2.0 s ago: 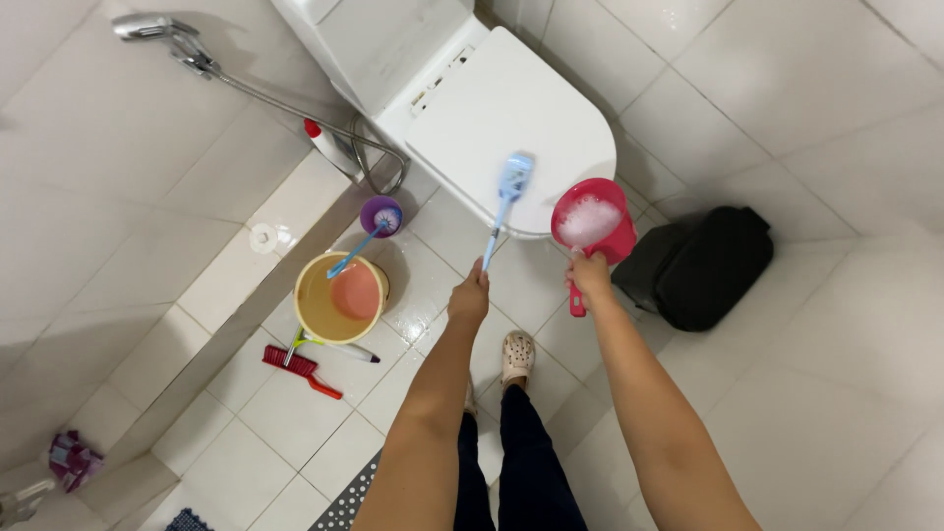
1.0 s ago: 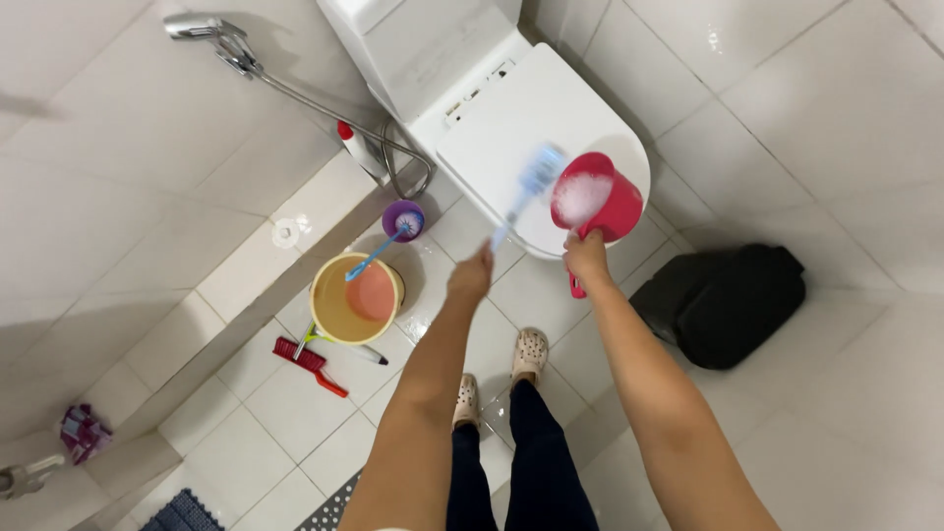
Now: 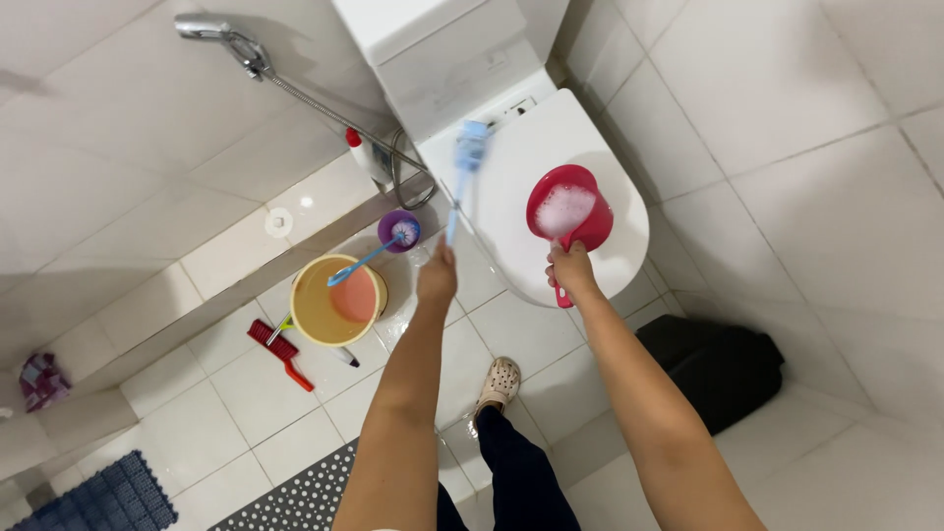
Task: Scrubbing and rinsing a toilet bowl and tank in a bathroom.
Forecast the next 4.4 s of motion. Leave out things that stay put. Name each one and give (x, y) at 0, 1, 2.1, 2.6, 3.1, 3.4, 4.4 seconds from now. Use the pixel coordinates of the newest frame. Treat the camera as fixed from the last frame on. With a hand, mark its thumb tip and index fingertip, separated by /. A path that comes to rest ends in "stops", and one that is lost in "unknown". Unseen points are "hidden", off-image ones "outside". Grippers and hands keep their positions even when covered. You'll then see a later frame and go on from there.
light blue long-handled scrub brush: (460, 187) (468, 336) (597, 346) (646, 274) (613, 160) (584, 175) (391, 28)
red plastic water dipper: (569, 212) (564, 359) (654, 395) (673, 344) (686, 250) (661, 204) (628, 42)
left hand: (455, 250)/(450, 236) (464, 379)/(475, 387) (535, 371)/(560, 353) (600, 289)/(610, 278) (569, 195)/(574, 180) (536, 190)/(531, 188) (402, 144)/(380, 138)
right hand: (552, 240)/(557, 247) (541, 377)/(543, 384) (629, 406)/(624, 414) (647, 356)/(643, 368) (660, 269)/(658, 281) (645, 218)/(637, 236) (621, 88)/(618, 92)

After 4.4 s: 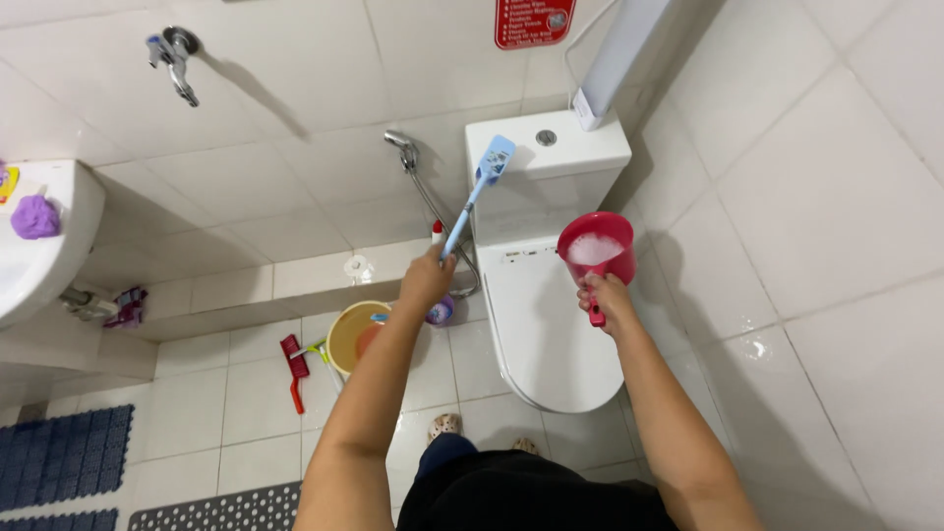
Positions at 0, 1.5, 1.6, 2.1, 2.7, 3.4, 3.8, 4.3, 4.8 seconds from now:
light blue long-handled scrub brush: (472, 201) (472, 133) (480, 138) (492, 121) (582, 134) (570, 158) (552, 186) (534, 213) (573, 204)
red plastic water dipper: (597, 252) (568, 116) (573, 118) (588, 146) (637, 144) (640, 168) (628, 204) (626, 210) (630, 183)
left hand: (453, 255)/(442, 248) (439, 153)/(453, 147) (444, 153)/(461, 147) (454, 147)/(462, 136) (543, 173)/(551, 156) (530, 202)/(527, 193) (505, 225)/(506, 215) (501, 238)/(503, 231) (526, 244)/(534, 228)
right hand: (588, 274)/(587, 276) (543, 142)/(540, 145) (545, 143)/(542, 145) (575, 157)/(571, 161) (614, 170)/(617, 172) (620, 186)/(621, 189) (607, 221)/(610, 223) (597, 230)/(603, 230) (596, 210)/(603, 207)

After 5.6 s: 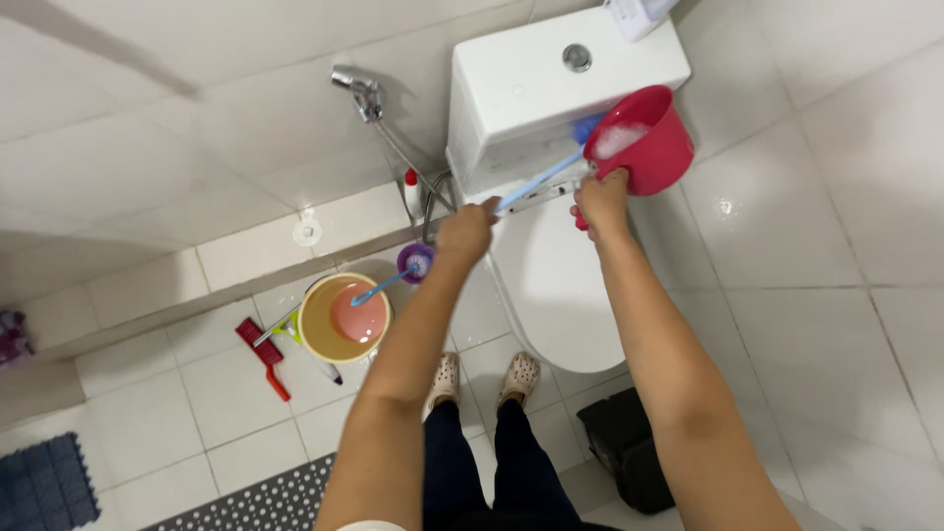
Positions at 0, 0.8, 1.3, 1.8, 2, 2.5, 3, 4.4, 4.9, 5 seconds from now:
light blue long-handled scrub brush: (546, 174) (501, 188) (491, 191) (420, 214) (402, 216) (402, 183) (406, 173) (504, 212) (516, 216) (489, 231)
red plastic water dipper: (639, 143) (579, 137) (590, 169) (530, 214) (509, 205) (492, 200) (502, 198) (611, 266) (612, 270) (601, 278)
left hand: (491, 219)/(496, 203) (457, 229)/(456, 212) (441, 243)/(441, 234) (360, 274)/(360, 254) (346, 295)/(350, 281) (399, 244)/(418, 250) (405, 225)/(423, 229) (482, 238)/(475, 239) (480, 255)/(475, 257) (460, 278)/(454, 267)
right hand: (582, 180)/(591, 178) (528, 182)/(530, 162) (562, 192)/(560, 190) (497, 236)/(502, 233) (477, 228)/(481, 227) (464, 224)/(468, 225) (474, 231)/(478, 230) (601, 299)/(596, 295) (606, 307)/(601, 300) (597, 315)/(592, 309)

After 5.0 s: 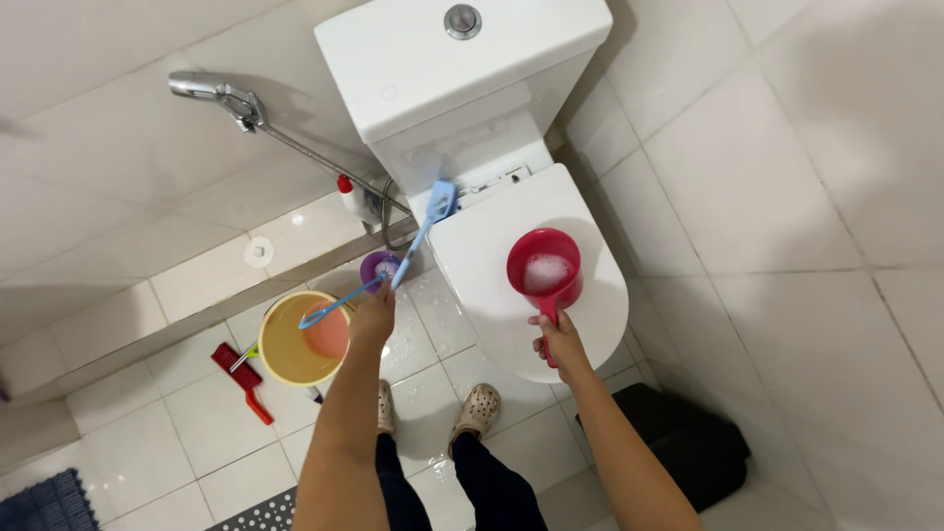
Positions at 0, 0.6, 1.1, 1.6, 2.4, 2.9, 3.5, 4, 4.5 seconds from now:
light blue long-handled scrub brush: (420, 236) (418, 280) (414, 294) (462, 279) (570, 267) (581, 339) (529, 384) (431, 265) (414, 427)
red plastic water dipper: (544, 273) (534, 299) (539, 372) (575, 396) (602, 353) (615, 386) (583, 432) (515, 420) (473, 465)
left hand: (393, 292)/(389, 281) (393, 349)/(392, 332) (378, 348)/(379, 329) (434, 338)/(433, 321) (532, 296)/(530, 283) (532, 371)/(533, 353) (474, 418)/(478, 398) (406, 313)/(404, 294) (365, 458)/(368, 447)
right hand: (542, 315)/(539, 308) (520, 344)/(512, 346) (521, 399)/(508, 413) (547, 419)/(533, 430) (592, 388)/(575, 404) (601, 423)/(571, 431) (569, 467)/(541, 474) (494, 455)/(476, 471) (461, 505)/(436, 512)

